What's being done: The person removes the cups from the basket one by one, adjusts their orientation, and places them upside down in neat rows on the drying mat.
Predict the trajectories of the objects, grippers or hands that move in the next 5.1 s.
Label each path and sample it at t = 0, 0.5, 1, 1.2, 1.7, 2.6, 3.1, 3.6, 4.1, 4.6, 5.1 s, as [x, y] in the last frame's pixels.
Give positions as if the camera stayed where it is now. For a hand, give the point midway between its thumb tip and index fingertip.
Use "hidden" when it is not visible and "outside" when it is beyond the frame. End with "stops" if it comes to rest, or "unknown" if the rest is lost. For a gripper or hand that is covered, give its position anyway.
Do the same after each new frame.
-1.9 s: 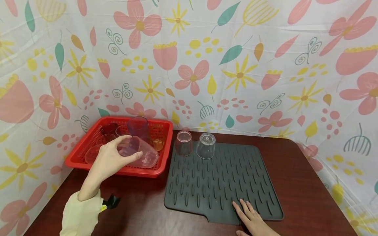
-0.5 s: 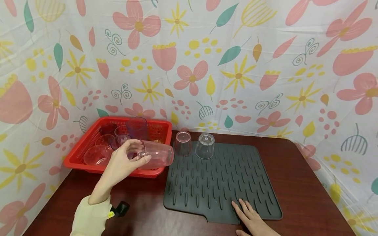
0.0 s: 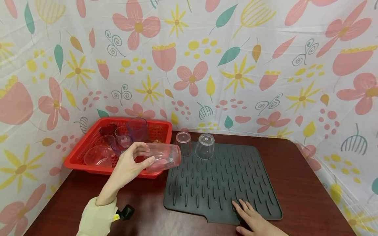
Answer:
clear pink cup: [161, 157] [166, 158] [177, 163] [179, 164] [182, 164] [196, 167] [206, 164] [220, 163] [225, 163] [229, 161] [231, 158]
left hand: [157, 153] [162, 155] [172, 159] [174, 160] [176, 162] [179, 165] [169, 164] stops
right hand: [239, 212] [230, 192] [209, 170] [205, 166] [201, 161] [211, 157] [221, 154] [232, 153] [235, 155] [237, 152] [238, 149]

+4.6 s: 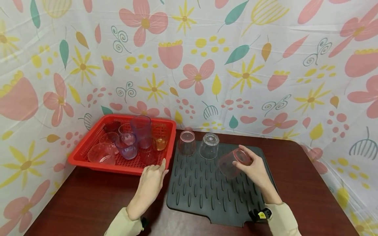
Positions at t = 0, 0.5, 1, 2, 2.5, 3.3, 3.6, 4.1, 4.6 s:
clear pink cup: [234, 162] [236, 159] [235, 155] [232, 149] stops
right hand: [243, 153] [244, 150] [242, 147] [239, 140] [239, 140] [251, 157] [245, 174] [241, 202] [242, 214]

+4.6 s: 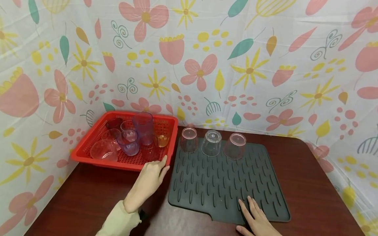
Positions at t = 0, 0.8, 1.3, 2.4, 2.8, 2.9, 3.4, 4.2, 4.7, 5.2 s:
tall smoky purple cup: [150, 148] [150, 148] [150, 148] [149, 147] [149, 146] [149, 146] [149, 146] [152, 145] [161, 148] [176, 158]
left hand: [175, 162] [160, 140] [161, 141] [159, 143] [158, 142] [157, 142] [156, 141] [155, 139] [162, 144] [175, 153]

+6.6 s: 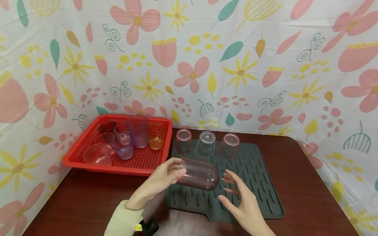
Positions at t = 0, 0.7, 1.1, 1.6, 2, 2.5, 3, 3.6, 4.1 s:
tall smoky purple cup: [197, 174] [206, 181] [211, 183] [225, 181] [236, 179] [246, 177] [252, 172] [255, 166] [256, 161]
left hand: [191, 166] [199, 174] [201, 178] [177, 164] [170, 165] stops
right hand: [228, 183] [226, 178] [229, 178] [243, 176] [254, 174] [256, 169] [260, 163] [262, 157] [263, 151]

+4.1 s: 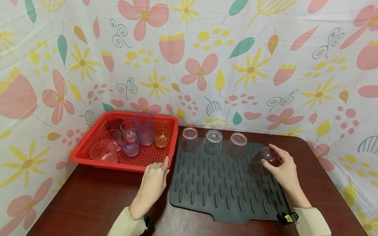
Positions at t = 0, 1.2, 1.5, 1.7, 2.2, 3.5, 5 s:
tall smoky purple cup: [264, 163] [263, 150] [262, 149] stops
left hand: [174, 164] [175, 164] [175, 164] [175, 164] [175, 164] [175, 164] [169, 136]
right hand: [272, 152] [271, 140] [270, 140] [270, 139] [272, 139] [260, 187] [250, 212]

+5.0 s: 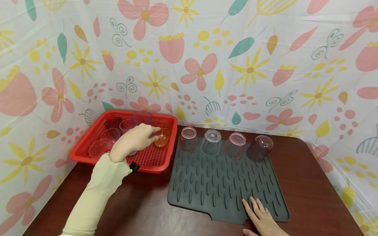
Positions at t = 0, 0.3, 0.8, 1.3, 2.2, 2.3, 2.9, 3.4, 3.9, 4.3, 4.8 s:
left hand: [168, 135] [173, 127] [177, 127] [173, 129] [173, 131] [173, 131] [171, 134] [168, 138] stops

